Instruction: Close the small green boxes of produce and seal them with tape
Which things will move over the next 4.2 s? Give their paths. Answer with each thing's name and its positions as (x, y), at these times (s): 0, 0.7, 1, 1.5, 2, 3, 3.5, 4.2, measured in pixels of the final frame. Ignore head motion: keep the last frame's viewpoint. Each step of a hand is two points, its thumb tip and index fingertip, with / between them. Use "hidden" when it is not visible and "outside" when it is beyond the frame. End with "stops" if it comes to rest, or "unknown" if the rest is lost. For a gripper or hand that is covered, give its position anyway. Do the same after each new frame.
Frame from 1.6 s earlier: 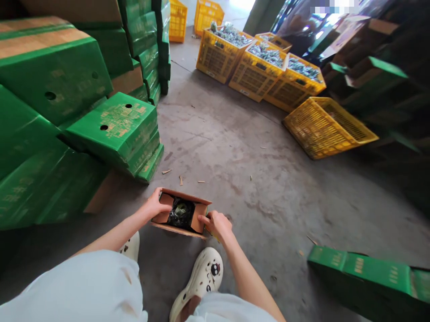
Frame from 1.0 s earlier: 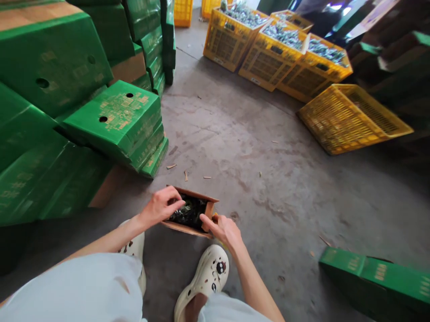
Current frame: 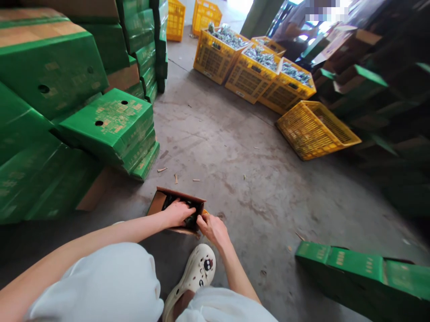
yellow tape dispenser: (205, 216) hidden hidden hidden (216, 199) (213, 214) (211, 222) (188, 201)
left hand: (185, 224)/(194, 214) (170, 203)/(163, 185) (171, 185)/(166, 189) (168, 204)/(166, 190) (164, 203)/(164, 188) (176, 224)/(180, 197) stops
right hand: (199, 215)/(199, 226) (190, 215)/(200, 217) (189, 217)/(201, 216) (192, 218)/(200, 219) (196, 204)/(202, 204) (196, 206)/(201, 213) (207, 208)/(207, 208) (182, 214)/(191, 210)

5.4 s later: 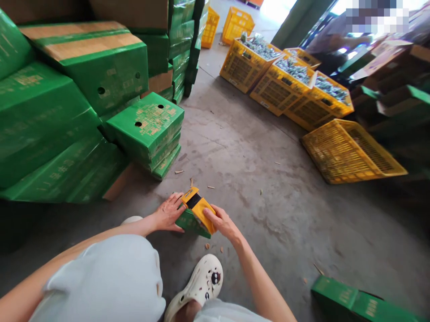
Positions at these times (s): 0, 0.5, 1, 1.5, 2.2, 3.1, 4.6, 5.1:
yellow tape dispenser: (201, 210) (192, 209) (194, 209) (191, 211) (190, 216) (196, 216) (201, 216) (202, 216)
left hand: (183, 232)/(189, 203) (183, 230)/(191, 203) (174, 212)/(176, 189) (177, 201)/(177, 202) (178, 203)/(175, 205) (185, 206)/(179, 204) (171, 196)/(168, 196) (172, 209)/(173, 191)
right hand: (202, 208)/(203, 216) (197, 203)/(206, 214) (197, 204)/(206, 213) (194, 206)/(202, 216) (192, 213)/(198, 221) (196, 217)/(200, 222) (198, 216)/(211, 221) (199, 215)/(214, 219)

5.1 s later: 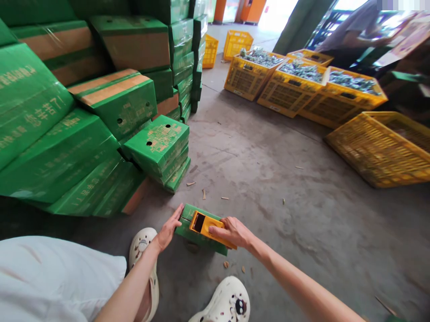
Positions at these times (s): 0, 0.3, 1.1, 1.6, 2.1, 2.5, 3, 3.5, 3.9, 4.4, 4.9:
small green produce box: (200, 231) (203, 233) (202, 232) (203, 230) (207, 233) (206, 233) (206, 232) (202, 231) (202, 230) (202, 230) (190, 242)
yellow tape dispenser: (212, 230) (213, 230) (221, 231) (220, 236) (226, 238) (239, 244) (237, 246) (238, 248) (254, 256) (254, 255) (247, 269)
left hand: (182, 223)/(183, 204) (185, 242)/(196, 204) (184, 239)/(197, 208) (184, 239)/(198, 209) (196, 242)/(208, 213) (195, 243)/(208, 213) (196, 247)/(208, 214) (211, 250)/(219, 218) (209, 249)/(219, 220) (217, 254)/(229, 225) (206, 265)/(219, 233)
right hand: (209, 228)/(225, 233) (208, 228)/(226, 232) (214, 226)/(233, 236) (215, 233)/(229, 241) (220, 235)/(239, 244) (230, 243)/(248, 252) (231, 241)/(244, 251) (232, 244)/(246, 254) (248, 252)/(263, 264) (246, 252)/(261, 264) (244, 268)/(258, 276)

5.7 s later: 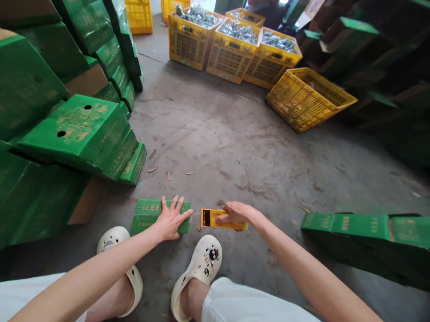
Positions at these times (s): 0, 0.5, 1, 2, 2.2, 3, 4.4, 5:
small green produce box: (161, 218) (160, 220) (160, 217) (176, 212) (176, 212) (174, 214) (173, 207) (165, 206)
yellow tape dispenser: (223, 219) (212, 221) (207, 220) (195, 220) (199, 222) (210, 226) (209, 218) (181, 204)
left hand: (176, 235)/(191, 212) (178, 237)/(193, 215) (165, 237)/(184, 207) (178, 209)/(178, 212) (169, 201)/(168, 205) (167, 196)/(167, 196) (181, 226)/(173, 196) (162, 213)/(150, 189)
right hand: (215, 223)/(226, 223) (203, 224)/(214, 222) unknown

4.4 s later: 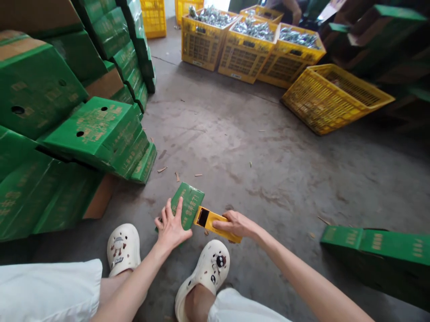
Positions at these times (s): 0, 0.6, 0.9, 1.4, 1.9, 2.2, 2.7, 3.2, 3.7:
small green produce box: (181, 210) (173, 208) (170, 207) (165, 204) (160, 200) (165, 205) (171, 208) stops
yellow tape dispenser: (218, 224) (190, 208) (217, 226) (212, 223) (194, 215) (205, 218) (189, 213) (222, 226) (216, 222)
left hand: (188, 230)/(182, 198) (170, 215)/(159, 190) unknown
right hand: (212, 224)/(226, 230) (181, 207)/(194, 215) (212, 224)/(224, 230) (207, 222)/(219, 228) (188, 214)/(201, 219) (200, 217)/(213, 224) (183, 208)/(199, 216) (214, 225)/(231, 233) (211, 218)/(225, 227)

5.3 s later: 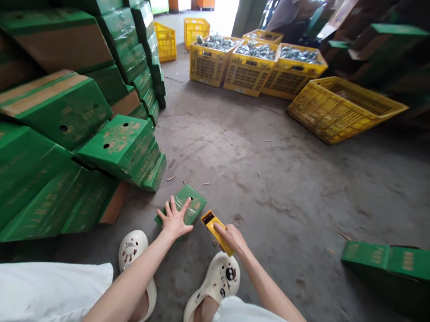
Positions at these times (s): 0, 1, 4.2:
small green produce box: (181, 208) (42, 88) (145, 203)
yellow tape dispenser: hidden (229, 202) outside
left hand: (189, 226)/(188, 198) (111, 106)/(77, 49) (333, 297)/(298, 229)

